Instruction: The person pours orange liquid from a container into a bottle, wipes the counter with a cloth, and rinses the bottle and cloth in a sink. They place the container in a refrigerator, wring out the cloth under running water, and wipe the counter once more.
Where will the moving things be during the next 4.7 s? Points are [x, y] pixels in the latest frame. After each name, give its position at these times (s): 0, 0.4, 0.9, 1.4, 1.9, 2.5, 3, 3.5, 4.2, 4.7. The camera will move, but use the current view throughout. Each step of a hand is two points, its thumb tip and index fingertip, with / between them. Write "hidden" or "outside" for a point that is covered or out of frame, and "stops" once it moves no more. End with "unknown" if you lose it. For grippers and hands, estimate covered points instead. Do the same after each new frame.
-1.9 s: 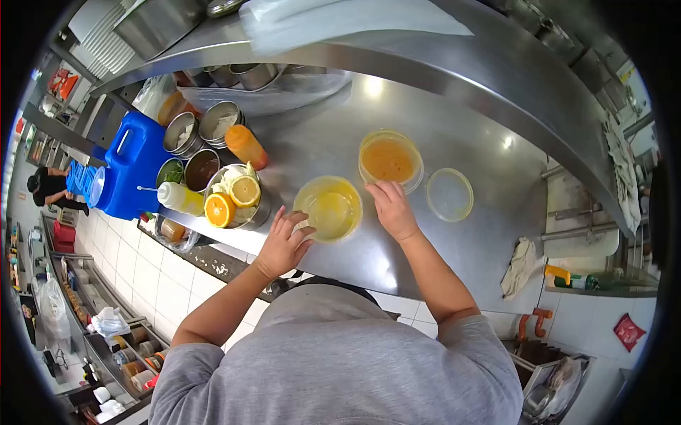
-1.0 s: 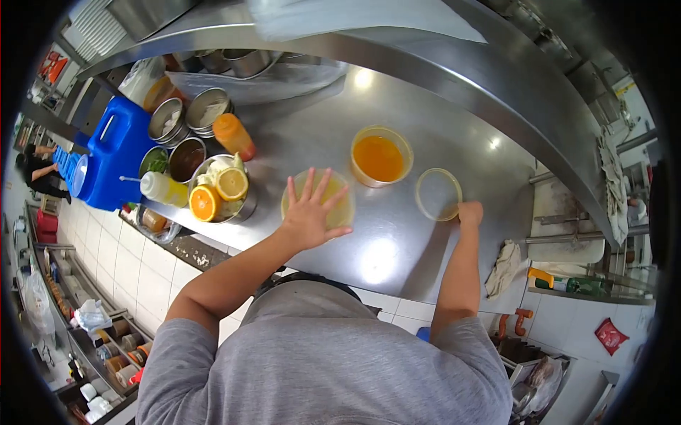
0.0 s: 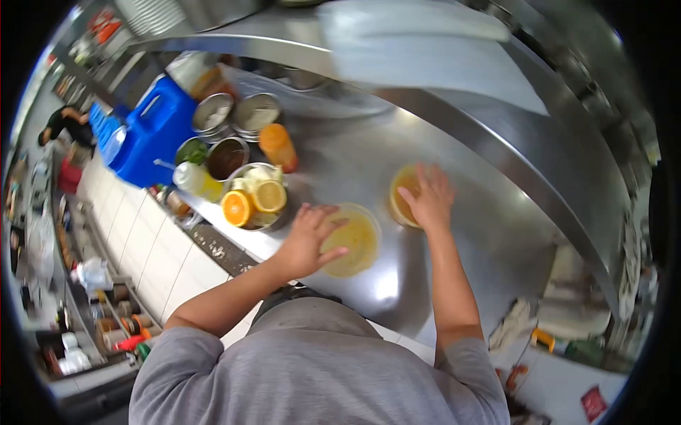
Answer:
near-empty plastic tub with yellow residue: [345, 241] [345, 241] [345, 241] [345, 241] [352, 243] [361, 244] [380, 235] [386, 219] [213, 218] [193, 202]
clear round lid with yellow specks: [347, 240] [347, 240] [347, 240] hidden hidden [350, 242] [365, 237] [368, 215] [151, 211] hidden
plastic tub of amber sauce: [410, 197] [415, 199] [399, 165] [204, 74] [201, 68] [200, 73] stops
clear round lid with yellowish rim: [417, 193] [418, 196] [401, 161] [204, 68] [202, 64] [195, 69] stops
left hand: [342, 246]/[342, 216] [299, 254]/[301, 223] [236, 253]/[238, 227] [132, 228]/[138, 211] [116, 231]/[119, 223] [130, 194]/[139, 186] [144, 210]/[153, 203] [142, 214]/[150, 208] [152, 230]/[157, 227] [148, 277]/[152, 276]
right hand: [403, 186]/[422, 158] [432, 213]/[436, 212] [423, 191]/[417, 185] [223, 83]/[223, 81] [207, 69]/[213, 69] [350, 263]/[363, 272] [364, 262]/[367, 261] [374, 223]/[375, 228] [146, 202]/[149, 201] [162, 223]/[178, 221]

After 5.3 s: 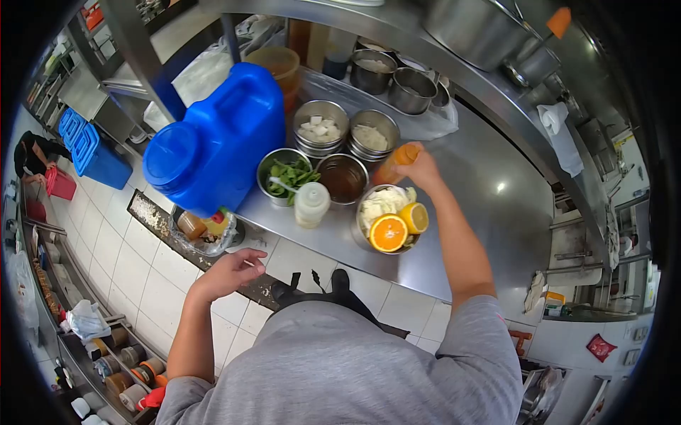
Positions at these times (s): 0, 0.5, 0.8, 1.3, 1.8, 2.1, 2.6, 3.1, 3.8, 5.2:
plastic tub of amber sauce: [275, 70] [275, 70] [275, 70] [270, 67] [294, 53] [391, 98] [488, 248] [477, 238] [483, 227] [499, 232]
clear round lid with yellowish rim: [272, 62] [272, 62] [272, 62] [269, 61] [295, 45] [404, 94] [494, 246] [484, 237] [490, 225] [505, 231]
orange squeeze bottle: [395, 165] [461, 163] [445, 176] [448, 170] [448, 170] [448, 170] [448, 170] [448, 170] [448, 170] [507, 193]
orange bottle cap: [408, 154] [485, 155] [475, 159] [457, 166] [457, 166] [457, 166] [457, 166] [457, 166] [457, 166] [521, 186]
plastic tub of bright orange sauce: [287, 96] [287, 96] [287, 96] [287, 96] [287, 96] [287, 96] [271, 83] [294, 80] [408, 117] [457, 246]
clear round lid with orange smears: hidden hidden hidden hidden hidden [288, 50] [271, 77] [294, 72] [405, 98] [462, 245]
left hand: [263, 268]/[263, 256] [325, 268]/[315, 257] [315, 272]/[304, 261] [240, 296]/[237, 283] [226, 267]/[226, 253] [280, 148]/[277, 128] [289, 92]/[283, 90] [304, 58]/[307, 45] [403, 109]/[402, 100] [498, 206]/[497, 179]
right hand: [397, 168]/[407, 148] [470, 157]/[473, 150] [446, 156]/[459, 132] [281, 69]/[284, 67] [320, 56]/[318, 57] [434, 115]/[424, 111] [506, 266]/[500, 257] [493, 257]/[488, 253] [476, 238]/[482, 215] [506, 183]/[513, 182]

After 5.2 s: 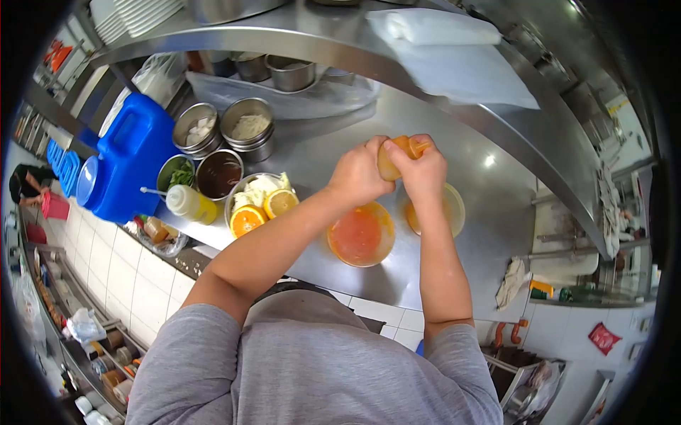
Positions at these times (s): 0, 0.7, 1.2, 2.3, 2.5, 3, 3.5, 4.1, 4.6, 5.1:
orange squeeze bottle: [392, 161] [356, 208] [354, 170] [347, 179] stops
orange bottle cap: [413, 148] [435, 271] [413, 259] [420, 254] stops
plastic tub of bright orange sauce: [360, 234] [360, 234] [360, 234] [372, 244] [361, 245] [384, 245] [365, 232] [298, 252] [420, 240] [404, 156]
clear round lid with orange smears: [360, 234] [360, 234] [360, 234] [375, 242] [377, 245] [465, 266] [469, 249] stops
left hand: [388, 181]/[384, 144] [366, 240]/[382, 192] [370, 189]/[347, 159] [345, 219]/[346, 228] [338, 230]/[331, 238] [358, 228]/[345, 235] [323, 212]/[313, 225] [252, 231]/[249, 241] [402, 214]/[379, 199] [377, 135]/[377, 118]
right hand: [392, 148]/[410, 144] [431, 278]/[443, 264] [421, 260]/[428, 246] [356, 210]/[369, 221] [360, 224]/[378, 236] [488, 269]/[486, 281] [490, 211]/[474, 187] [370, 215]/[372, 204] [476, 254]/[445, 219] [445, 156]/[428, 136]

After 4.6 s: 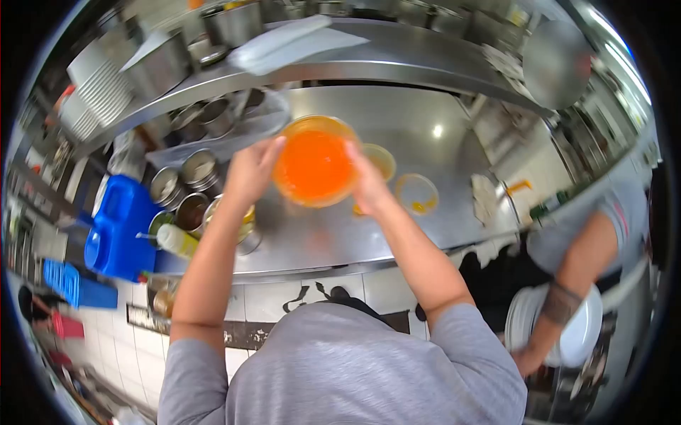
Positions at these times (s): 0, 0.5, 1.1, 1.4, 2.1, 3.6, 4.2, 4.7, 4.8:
plastic tub of bright orange sauce: [316, 161] [293, 125] [271, 118] [268, 119] [268, 121] [271, 124] [315, 117] [347, 138] [353, 136]
left hand: [279, 141]/[275, 149] [260, 117]/[267, 114] [237, 116]/[250, 108] [236, 117]/[247, 109] [236, 118]/[245, 107] [239, 117]/[255, 116] [278, 178]/[259, 161] [310, 220]/[287, 204] [299, 213]/[274, 192]
right hand: [352, 142]/[333, 143] [316, 110]/[307, 108] [284, 108]/[284, 94] [282, 109]/[280, 96] [280, 111]/[279, 96] [287, 110]/[281, 110] [332, 110]/[323, 114] [369, 126]/[356, 128] [376, 123]/[363, 127]

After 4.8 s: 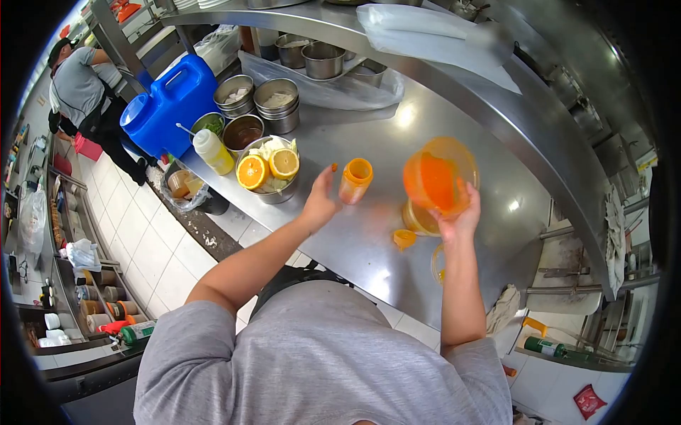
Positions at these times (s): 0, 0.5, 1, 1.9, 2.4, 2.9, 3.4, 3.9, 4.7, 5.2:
plastic tub of bright orange sauce: [439, 176] [432, 169] [435, 167] [410, 150] [412, 148] [414, 148] [412, 152] [397, 162] [395, 170] [396, 171]
left hand: [337, 206]/[329, 169] [336, 191]/[333, 155] [357, 117]/[365, 122] [367, 108]/[394, 116] [366, 104]/[395, 108] [365, 106]/[396, 108] [359, 110]/[392, 111] [351, 123]/[382, 127] [350, 140]/[369, 143] [350, 147]/[368, 150]
right hand: [469, 183]/[455, 175] [465, 178]/[456, 168] [455, 168]/[453, 160] [424, 155]/[447, 135] [417, 158]/[449, 135] [413, 159]/[448, 137] [407, 166]/[443, 142] [381, 182]/[416, 156] [375, 194]/[400, 166] [374, 198]/[396, 172]

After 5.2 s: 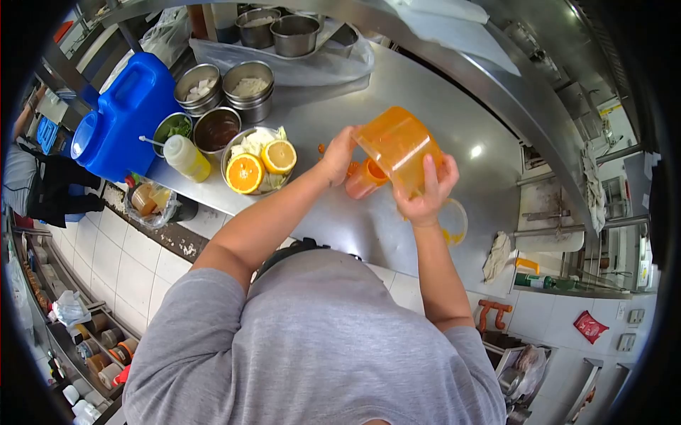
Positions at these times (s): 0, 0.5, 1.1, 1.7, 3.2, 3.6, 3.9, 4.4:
orange squeeze bottle: [366, 178] [366, 178] [378, 172] [354, 192] [346, 188] [348, 186] [338, 186] [358, 196]
plastic tub of bright orange sauce: [399, 148] [417, 141] [374, 127] stops
left hand: [354, 130]/[368, 129] [361, 115]/[377, 134] [383, 189]/[357, 149] [353, 213]/[342, 172] [355, 205]/[335, 165] [358, 202]/[338, 167] [348, 200]/[329, 173] [358, 210]/[346, 183]
right hand: [399, 183]/[430, 159] [444, 150]/[440, 150] [406, 134]/[407, 136] [363, 200]/[384, 179] [361, 174]/[346, 164] [373, 180]/[356, 168] [374, 189]/[369, 179] [453, 201]/[451, 190]

